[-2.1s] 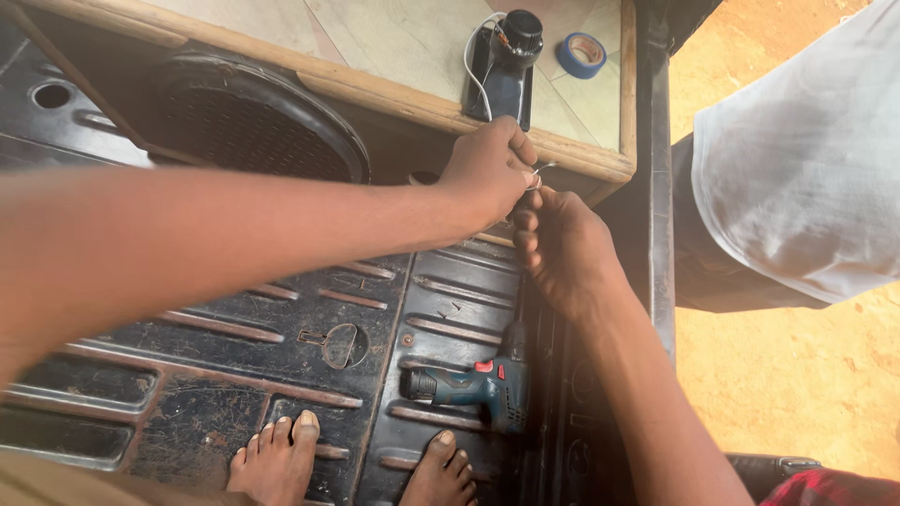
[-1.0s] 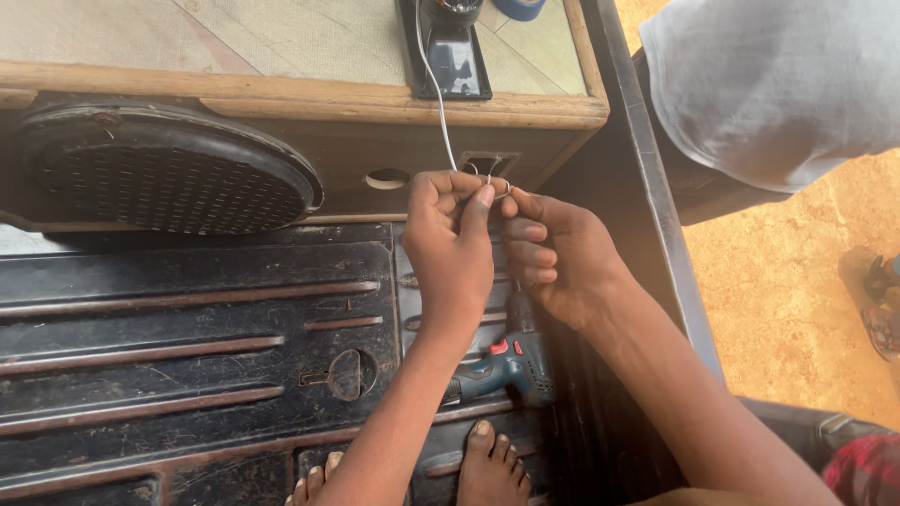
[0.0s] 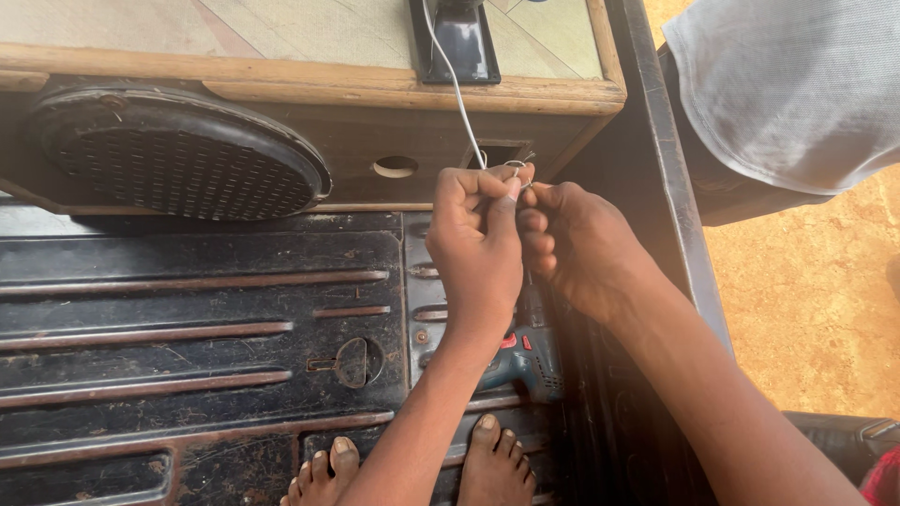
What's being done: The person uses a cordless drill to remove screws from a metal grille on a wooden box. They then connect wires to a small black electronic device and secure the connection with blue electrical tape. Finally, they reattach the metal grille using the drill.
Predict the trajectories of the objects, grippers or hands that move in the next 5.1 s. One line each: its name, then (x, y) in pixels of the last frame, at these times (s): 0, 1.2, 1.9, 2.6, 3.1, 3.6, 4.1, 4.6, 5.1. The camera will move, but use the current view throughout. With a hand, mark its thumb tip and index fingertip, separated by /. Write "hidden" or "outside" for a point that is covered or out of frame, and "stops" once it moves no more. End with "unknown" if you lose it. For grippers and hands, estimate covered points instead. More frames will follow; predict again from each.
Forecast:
white electrical wire: (470, 135) (455, 131) (463, 132) (455, 130) (458, 129) (447, 126) (425, 116) (432, 118) (517, 89)
thin speaker lead wire: (515, 166) (500, 158) (513, 160) (501, 157) (501, 161) (484, 191) (484, 191) (484, 191) (468, 192)
left hand: (509, 187)/(499, 191) (495, 177)/(480, 180) (506, 178)/(490, 190) (499, 180)/(482, 186) (497, 186)/(485, 192) (455, 169)/(430, 179) (456, 133)/(432, 77) (471, 173)/(471, 173) (519, 108)/(535, 114)
right hand: (541, 176)/(527, 198) (544, 174)/(534, 195) (540, 172)/(521, 194) (530, 188)/(532, 180) (536, 181)/(521, 192) (517, 185)/(514, 200) (519, 173)/(516, 180) (524, 152)/(532, 148) (441, 217)/(455, 207)

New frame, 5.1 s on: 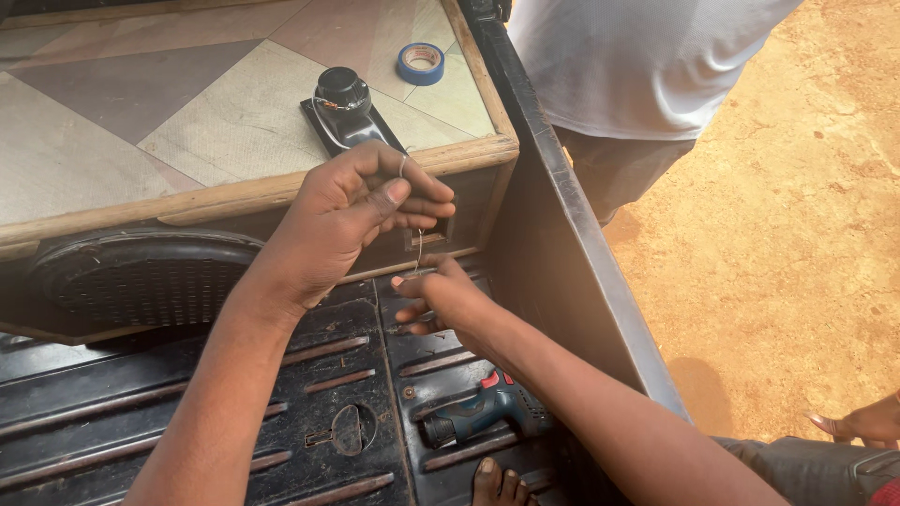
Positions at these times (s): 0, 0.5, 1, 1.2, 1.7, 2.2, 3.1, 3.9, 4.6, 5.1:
white electrical wire: (402, 169) (391, 184) (382, 190) (382, 188) (375, 186) (373, 196) (355, 197) (340, 195) stops
thin speaker lead wire: (419, 250) (417, 256) (429, 223) (425, 235) (414, 274) (438, 212) (421, 211) stops
left hand: (408, 182)/(425, 183) (422, 253)/(424, 241) (409, 264)/(413, 259) (427, 256)/(430, 255) (434, 229)/(441, 228) (429, 248)/(439, 240) (415, 246)/(425, 240) (419, 241)/(419, 235) (419, 246)/(417, 241) (415, 250)/(416, 243)
right hand: (399, 277)/(418, 265) (413, 276)/(431, 262) (413, 269)/(421, 267) (406, 264)/(407, 259) (429, 266)/(448, 253) (407, 280)/(400, 286) (432, 243)/(428, 236) (431, 250)/(432, 237) (429, 254)/(428, 243) (422, 261)/(432, 245)

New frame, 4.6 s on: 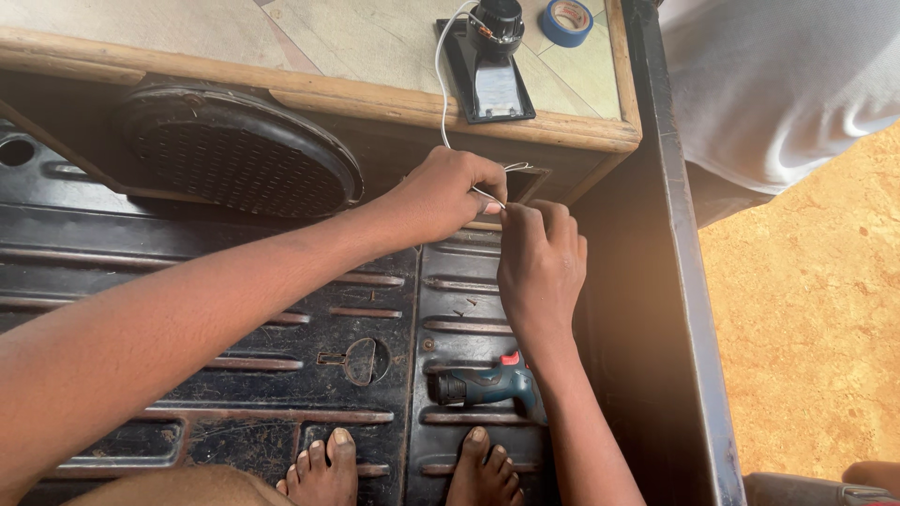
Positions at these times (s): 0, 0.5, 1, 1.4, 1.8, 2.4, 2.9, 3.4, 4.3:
right hand: (508, 221)/(511, 211) (500, 226)/(513, 214) (510, 228)/(525, 207) (509, 222)/(489, 235) (501, 226)/(490, 227) (494, 220)/(491, 233) (506, 221)/(490, 235) (502, 221)/(494, 230) (490, 230)/(507, 216)

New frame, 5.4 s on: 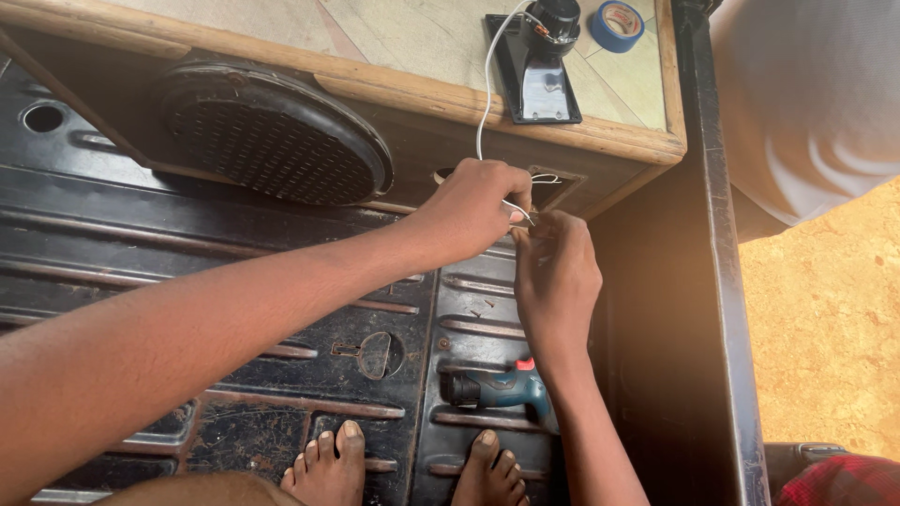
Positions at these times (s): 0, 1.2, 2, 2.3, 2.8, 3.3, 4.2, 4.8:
blue electrical tape roll: (616, 25) (616, 25) (616, 25) (616, 25) (669, 43) (740, 67) (623, 311) (534, 277)
left hand: (523, 216)/(519, 210) (508, 216)/(503, 211) (505, 222)/(500, 220) (509, 219)/(498, 208) (614, 43)/(617, 31) (678, 120)/(694, 106) (615, 307)/(594, 269) (526, 310)/(516, 284)
right hand: (525, 232)/(543, 220) (518, 228)/(533, 220) (550, 214)/(519, 223) (530, 218)/(517, 217) (554, 246)/(541, 250) (683, 132)/(697, 112) (650, 340)/(667, 270) (562, 288)/(585, 240)

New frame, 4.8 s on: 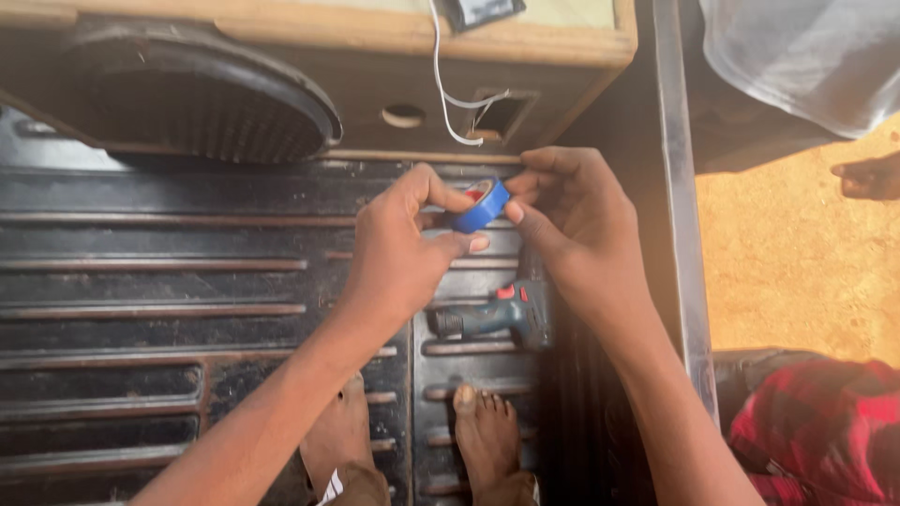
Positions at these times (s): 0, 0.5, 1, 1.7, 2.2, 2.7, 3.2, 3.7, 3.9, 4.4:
white electrical wire: (442, 91) (442, 91) (442, 91) (442, 91) (442, 91) (442, 91) (442, 91) (442, 91) (442, 91) (420, 107)
blue electrical tape roll: (481, 205) (499, 218) (526, 201) (545, 227) (480, 164) hidden hidden hidden hidden (315, 262)
strip of blue tape: hidden hidden hidden hidden (536, 206) hidden hidden hidden hidden (531, 160)
left hand: (481, 240)/(467, 215) (483, 243)/(484, 228) (503, 230)/(509, 216) (539, 268)/(535, 209) (505, 199)/(494, 170) (469, 324)/(447, 261) (433, 283)/(413, 270) (323, 241)/(318, 230) (332, 261)/(333, 244) (467, 159)/(461, 151)
right hand: (513, 212)/(533, 160) (531, 219)/(545, 176) (555, 212)/(601, 166) (581, 200)/(596, 181) (611, 189)/(616, 181) (455, 307)/(441, 316) (393, 328)/(386, 338) (309, 403)/(332, 429) (367, 304)/(363, 326) (543, 136)/(520, 134)

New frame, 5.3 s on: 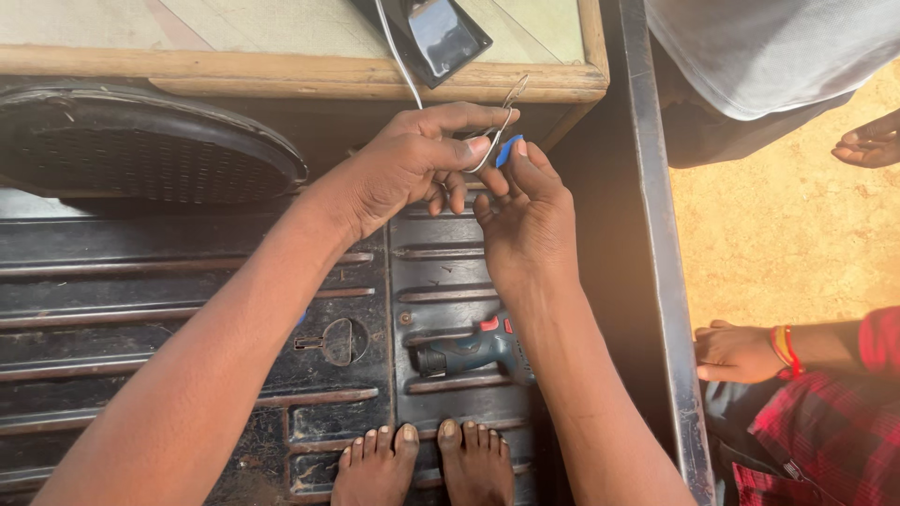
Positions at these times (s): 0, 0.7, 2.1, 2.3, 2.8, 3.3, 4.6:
white electrical wire: (416, 96) (417, 98) (411, 106) (410, 109) (408, 106) (403, 113) (412, 144)
thin speaker lead wire: (512, 98) (515, 85) (507, 87) (503, 87) (482, 84) (470, 93) (481, 130)
strip of blue tape: (508, 150) (509, 141) (480, 142) (473, 156) (461, 153) (504, 163) (455, 194)
left hand: (487, 151)/(507, 121) (493, 154)/(514, 110) (482, 157)/(512, 106) (475, 179)/(509, 107) (473, 184)/(492, 96) (475, 186)/(469, 113) (453, 205)/(434, 137)
right hand: (523, 147)/(514, 143) (504, 150)/(501, 145) (495, 161)/(535, 135) (488, 159)/(536, 131) (469, 165)/(512, 125) (486, 157)/(482, 164) (470, 189)/(493, 172)

